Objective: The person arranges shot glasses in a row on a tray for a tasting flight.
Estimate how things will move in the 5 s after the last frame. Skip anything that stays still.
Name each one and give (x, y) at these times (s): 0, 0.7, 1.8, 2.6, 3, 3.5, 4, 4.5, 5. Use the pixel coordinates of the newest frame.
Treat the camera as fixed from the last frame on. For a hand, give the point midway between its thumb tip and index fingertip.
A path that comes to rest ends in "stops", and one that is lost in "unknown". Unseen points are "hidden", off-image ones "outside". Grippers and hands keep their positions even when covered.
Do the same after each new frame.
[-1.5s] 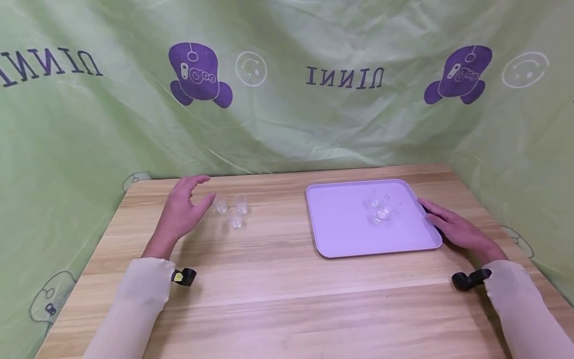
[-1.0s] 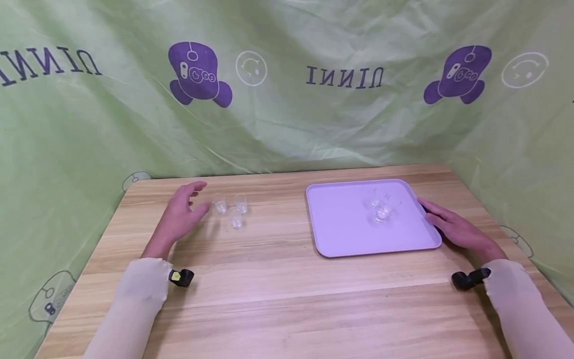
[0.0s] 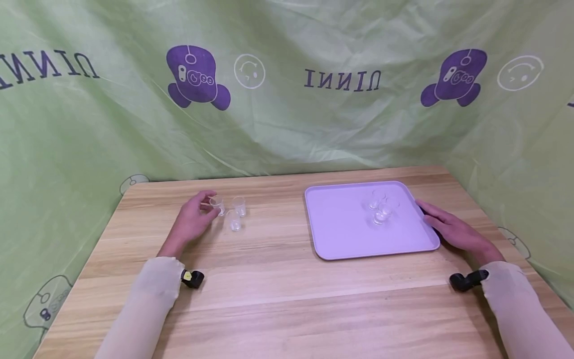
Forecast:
clear shot glass: (218, 206) (218, 207) (213, 196) (262, 200) (293, 207) (324, 207) (343, 208) (349, 205) (352, 203)
left hand: (216, 202) (216, 204) (215, 192) (265, 198) (296, 208) (326, 209) (346, 209) (353, 207) (354, 204)

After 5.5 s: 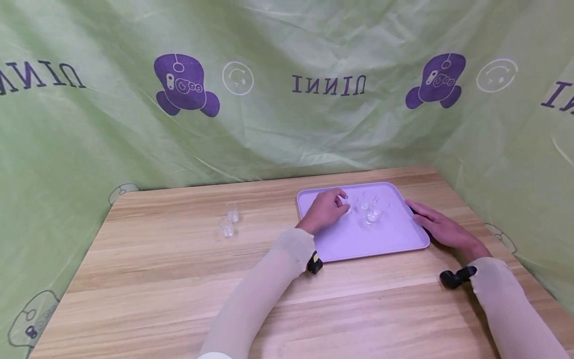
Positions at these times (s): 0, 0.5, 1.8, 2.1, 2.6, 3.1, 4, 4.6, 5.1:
left hand: (349, 203) (351, 202) (342, 202) (336, 210) (311, 219) (253, 210) (226, 223) stops

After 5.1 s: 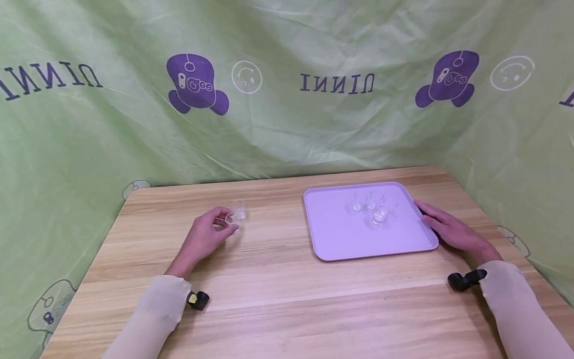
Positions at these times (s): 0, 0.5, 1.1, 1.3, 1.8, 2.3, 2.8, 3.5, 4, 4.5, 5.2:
clear shot glass: (232, 223) (233, 221) (248, 221) (256, 221) (286, 219) (321, 219) (346, 218) (358, 216) stops
left hand: (234, 222) (233, 219) (250, 221) (257, 220) (288, 219) (323, 220) (349, 218) (361, 215) (359, 213) (358, 216) (344, 213)

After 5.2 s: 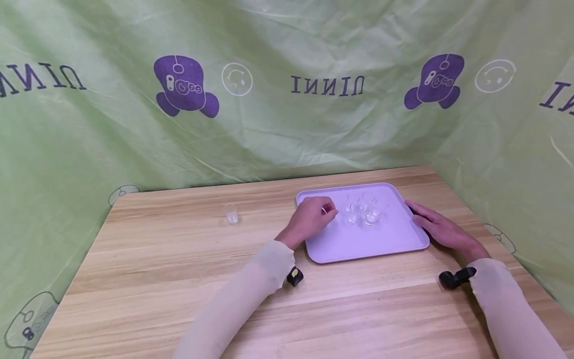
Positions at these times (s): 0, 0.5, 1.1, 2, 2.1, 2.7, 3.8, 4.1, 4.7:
left hand: (337, 214) (312, 211) (266, 210) (227, 205) (227, 206) (229, 207) (234, 210) stops

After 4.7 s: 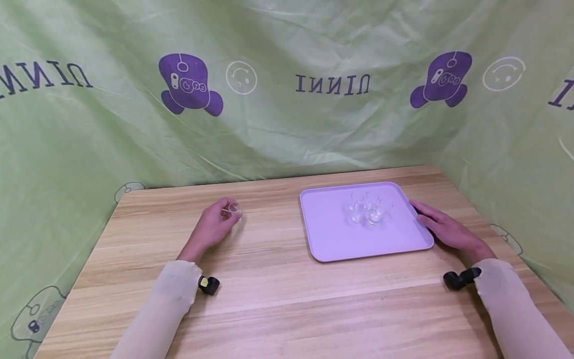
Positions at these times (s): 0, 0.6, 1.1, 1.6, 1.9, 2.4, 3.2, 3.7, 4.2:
clear shot glass: (236, 211) (250, 212) (268, 209) (295, 213) (311, 210) (329, 210) (341, 211) stops
left hand: (238, 210) (252, 209) (272, 206) (299, 212) (315, 212) (332, 211) (343, 210) stops

